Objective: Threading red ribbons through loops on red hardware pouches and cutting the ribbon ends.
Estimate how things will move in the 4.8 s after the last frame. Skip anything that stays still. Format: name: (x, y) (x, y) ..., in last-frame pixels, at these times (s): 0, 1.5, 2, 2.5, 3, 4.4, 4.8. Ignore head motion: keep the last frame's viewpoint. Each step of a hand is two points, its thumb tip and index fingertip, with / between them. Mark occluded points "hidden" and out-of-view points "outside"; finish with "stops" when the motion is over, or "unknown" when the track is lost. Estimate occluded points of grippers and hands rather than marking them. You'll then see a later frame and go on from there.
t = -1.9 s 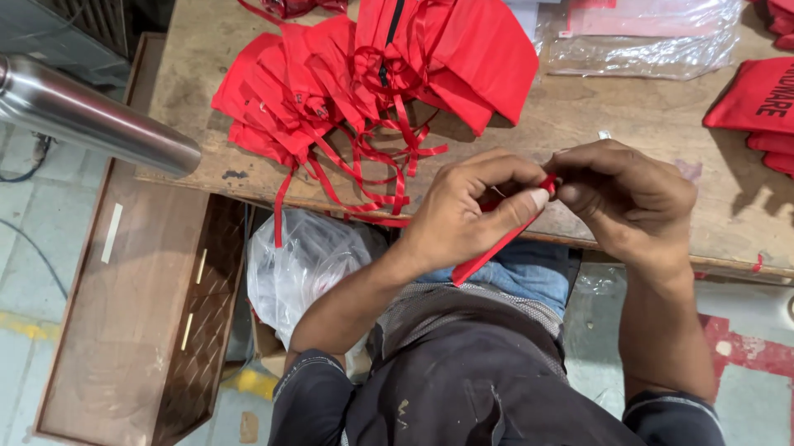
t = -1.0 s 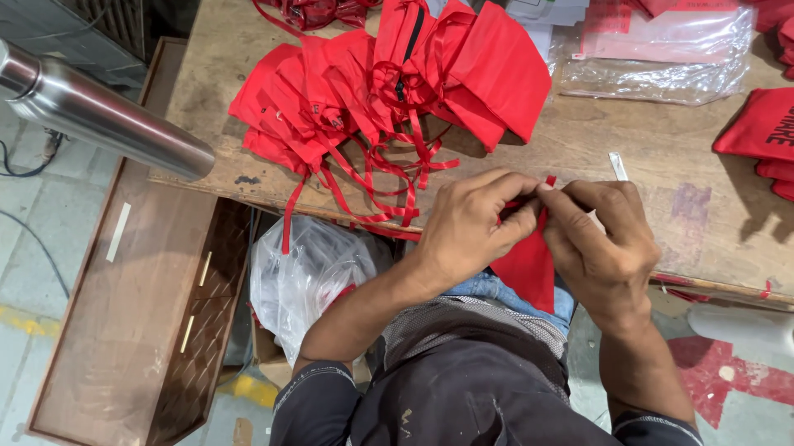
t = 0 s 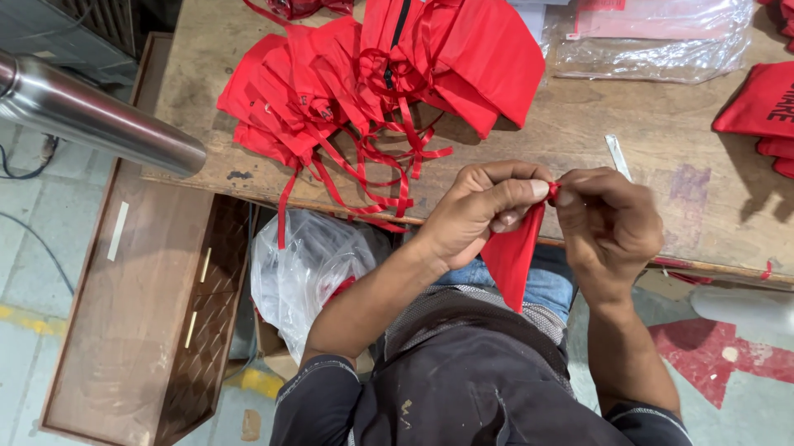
red hardware pouch: (512, 254) (499, 270) (488, 261) (497, 264) (502, 259) (504, 267) (570, 244)
long red ribbon: (385, 224) (396, 236) (393, 231) (400, 230) (404, 227) (415, 238) (419, 231)
left hand: (533, 187)/(550, 185) (535, 231)/(530, 214) (527, 226)/(532, 213) (532, 228)/(533, 212) (530, 227)/(534, 205) (535, 222)/(540, 217) (548, 254)/(558, 252)
right hand: (564, 190)/(584, 185) (560, 215)/(571, 197) (544, 219)/(577, 192) (544, 221)/(546, 211) (548, 213)/(555, 206) (570, 276)/(559, 278) (536, 286)/(533, 263)

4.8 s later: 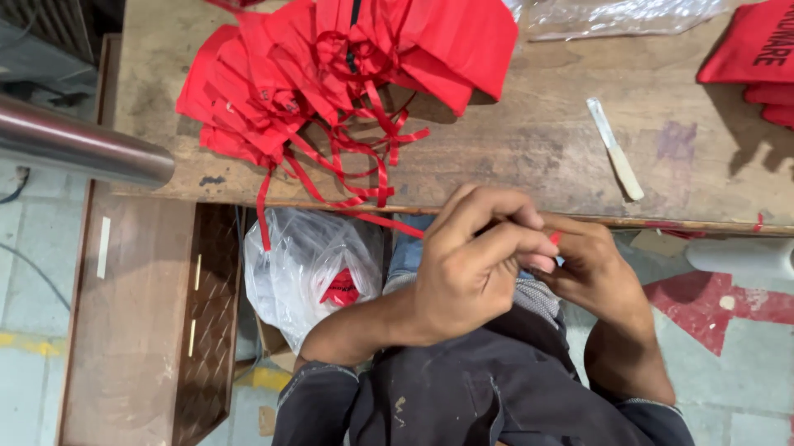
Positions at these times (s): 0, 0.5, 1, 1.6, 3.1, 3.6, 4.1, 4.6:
red hardware pouch: (553, 240) (568, 22) (554, 72) (554, 72) (554, 72) (554, 72) (554, 72) (478, 66)
knife with cream handle: (614, 149) (623, 149) (629, 150) (536, 216) (550, 207) (579, 184) (610, 158) (644, 130)
long red ribbon: (397, 225) (507, 172) (491, 189) (406, 229) (528, 202) (402, 222) (385, 258) (380, 253)
left hand: (534, 241)/(544, 240) (499, 189)/(494, 175) (479, 207)/(475, 198) (492, 227)/(495, 216) (524, 200)/(520, 198) (500, 206)/(496, 159) (475, 276)/(470, 264) (478, 272)/(471, 265)
right hand: (527, 268)/(521, 245) (601, 72)/(593, 46) (649, 175)/(651, 170) (540, 224)/(526, 218) (561, 227)/(551, 232) (757, 258)/(738, 246) (578, 125)/(586, 79) (514, 44)/(509, 42)

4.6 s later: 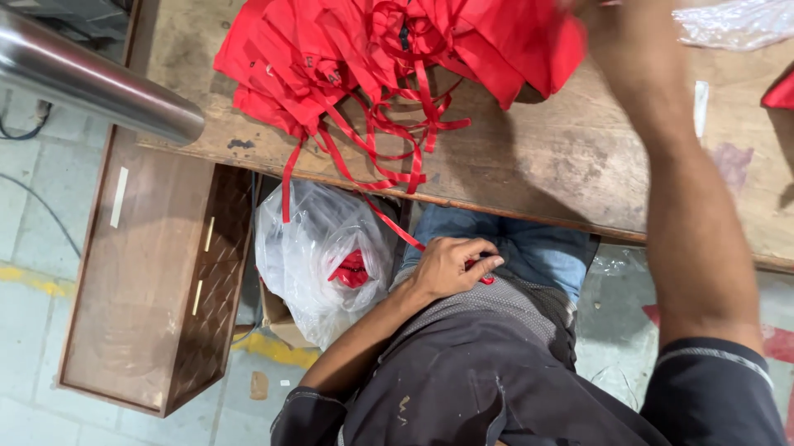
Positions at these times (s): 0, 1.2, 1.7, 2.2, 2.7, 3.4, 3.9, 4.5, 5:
red hardware pouch: (540, 37) (569, 73) stops
red hardware pouch: (782, 90) (782, 90) outside outside (609, 145) (591, 159) (594, 149) stops
long red ribbon: (399, 230) (412, 228) (419, 229) (415, 228) (446, 228) (454, 251) (454, 237) (456, 242) (451, 245)
left hand: (500, 262)/(493, 254) (505, 254)/(499, 239) (510, 250)/(506, 241) (511, 250)/(506, 240) (545, 253)/(549, 241) (574, 251)/(559, 223) (583, 248)/(590, 209) (581, 229)/(583, 212) (581, 222)/(562, 221)
right hand: (588, 14)/(582, 12) (655, 422)/(634, 382) outside outside (618, 186)/(619, 165) (588, 267)/(583, 257) (634, 274)/(621, 261) (619, 269)/(614, 261) (609, 266)/(602, 256)

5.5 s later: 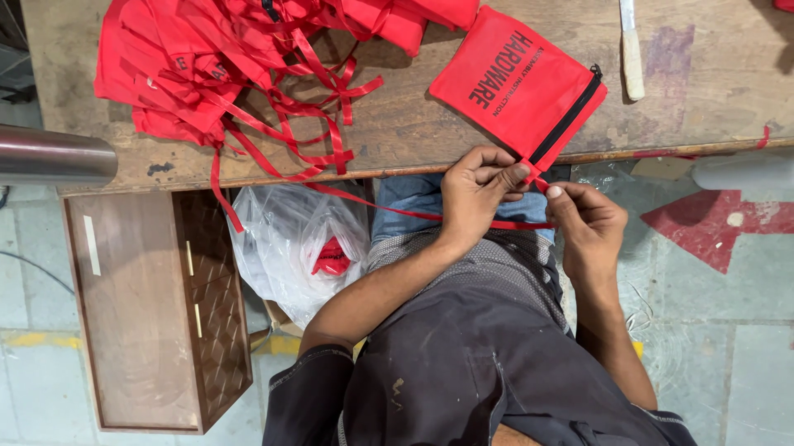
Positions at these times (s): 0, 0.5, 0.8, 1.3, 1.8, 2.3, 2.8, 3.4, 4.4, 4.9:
red hardware pouch: (519, 84) (519, 85) (524, 84) (519, 82) (521, 83) (519, 80) (519, 86) (508, 85) (497, 95) (499, 117)
long red ribbon: (407, 213) (399, 218) (400, 212) (402, 210) (403, 209) (406, 201) (405, 209) (389, 209) (378, 224) (349, 232)
left hand: (521, 167)/(514, 163) (511, 174)/(509, 160) (512, 174)/(517, 150) (512, 172)/(517, 157) (520, 180)/(520, 151) (522, 182)/(519, 147) (508, 166)/(516, 158) (508, 188)/(502, 176) (480, 207)/(489, 204) (462, 233)/(474, 229)
right hand: (556, 192)/(550, 189) (538, 186)/(566, 173) (543, 184)/(576, 171) (551, 188)/(577, 163) (551, 187)/(575, 160) (547, 181)/(575, 160) (539, 182)/(568, 153) (516, 184)/(512, 157) (499, 176)/(497, 160) (494, 181)/(501, 172)

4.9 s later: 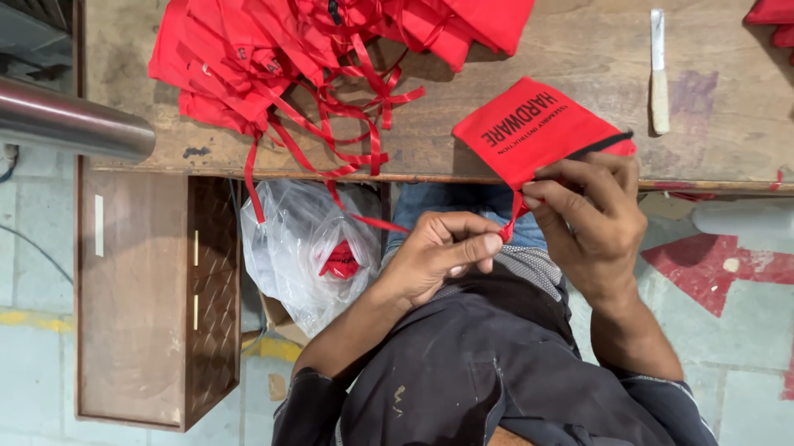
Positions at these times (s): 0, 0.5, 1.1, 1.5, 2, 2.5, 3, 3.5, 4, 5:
red hardware pouch: (540, 134) (500, 157) (477, 239) (464, 219) (462, 214) (451, 227) (457, 254) (460, 261) (465, 225) (480, 220)
long red ribbon: (385, 224) (372, 224) (329, 240) (343, 238) (352, 235) (359, 226) (359, 239) (362, 242) (358, 213) (392, 168)
left hand: (491, 239)/(500, 237) (497, 214)/(510, 205) (455, 263)/(476, 248) (473, 260)/(467, 242) (456, 253)/(464, 227) (463, 256)/(474, 233) (469, 217)/(478, 220) (491, 212)/(503, 206) (458, 211)/(474, 219) (496, 193)/(498, 179)
right hand: (530, 191)/(539, 182) (537, 210)/(542, 217) (520, 248)/(481, 245) (482, 232)/(484, 226) (484, 227)/(485, 217) (493, 214)/(484, 228) (473, 219)/(477, 201) (507, 188)/(519, 193) (525, 178)/(529, 191) (504, 189)/(511, 161)

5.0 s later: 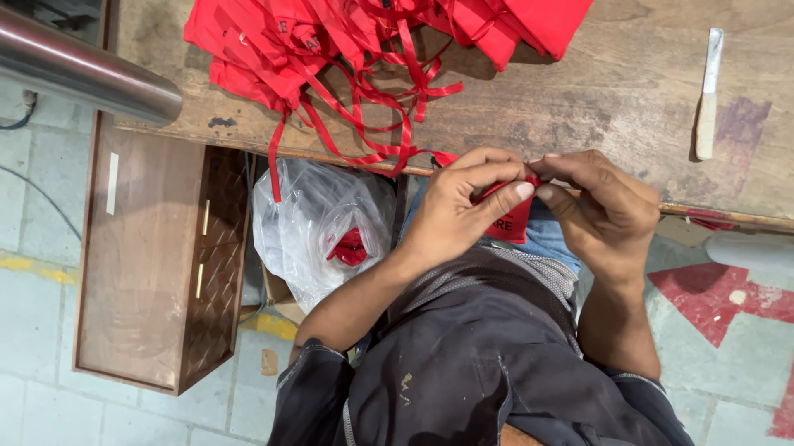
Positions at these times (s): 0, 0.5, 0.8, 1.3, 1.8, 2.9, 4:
red hardware pouch: (506, 217) (512, 211) (513, 205) (504, 193) (503, 204) (502, 195) (673, 40)
long red ribbon: (422, 154) (422, 147) (420, 158) (416, 203) (398, 190) (402, 197) (554, 169)
left hand: (526, 191)/(529, 177) (521, 183)/(526, 165) (526, 181)/(523, 166) (533, 181)/(528, 162) (519, 174)/(530, 178) (523, 180)/(523, 168) (528, 171)/(533, 145)
right hand: (534, 188)/(547, 160) (547, 180)/(549, 169) (541, 179)/(539, 162) (541, 169)/(556, 163) (538, 179)/(566, 171) (564, 184)/(562, 185) (710, 67)/(711, 41)

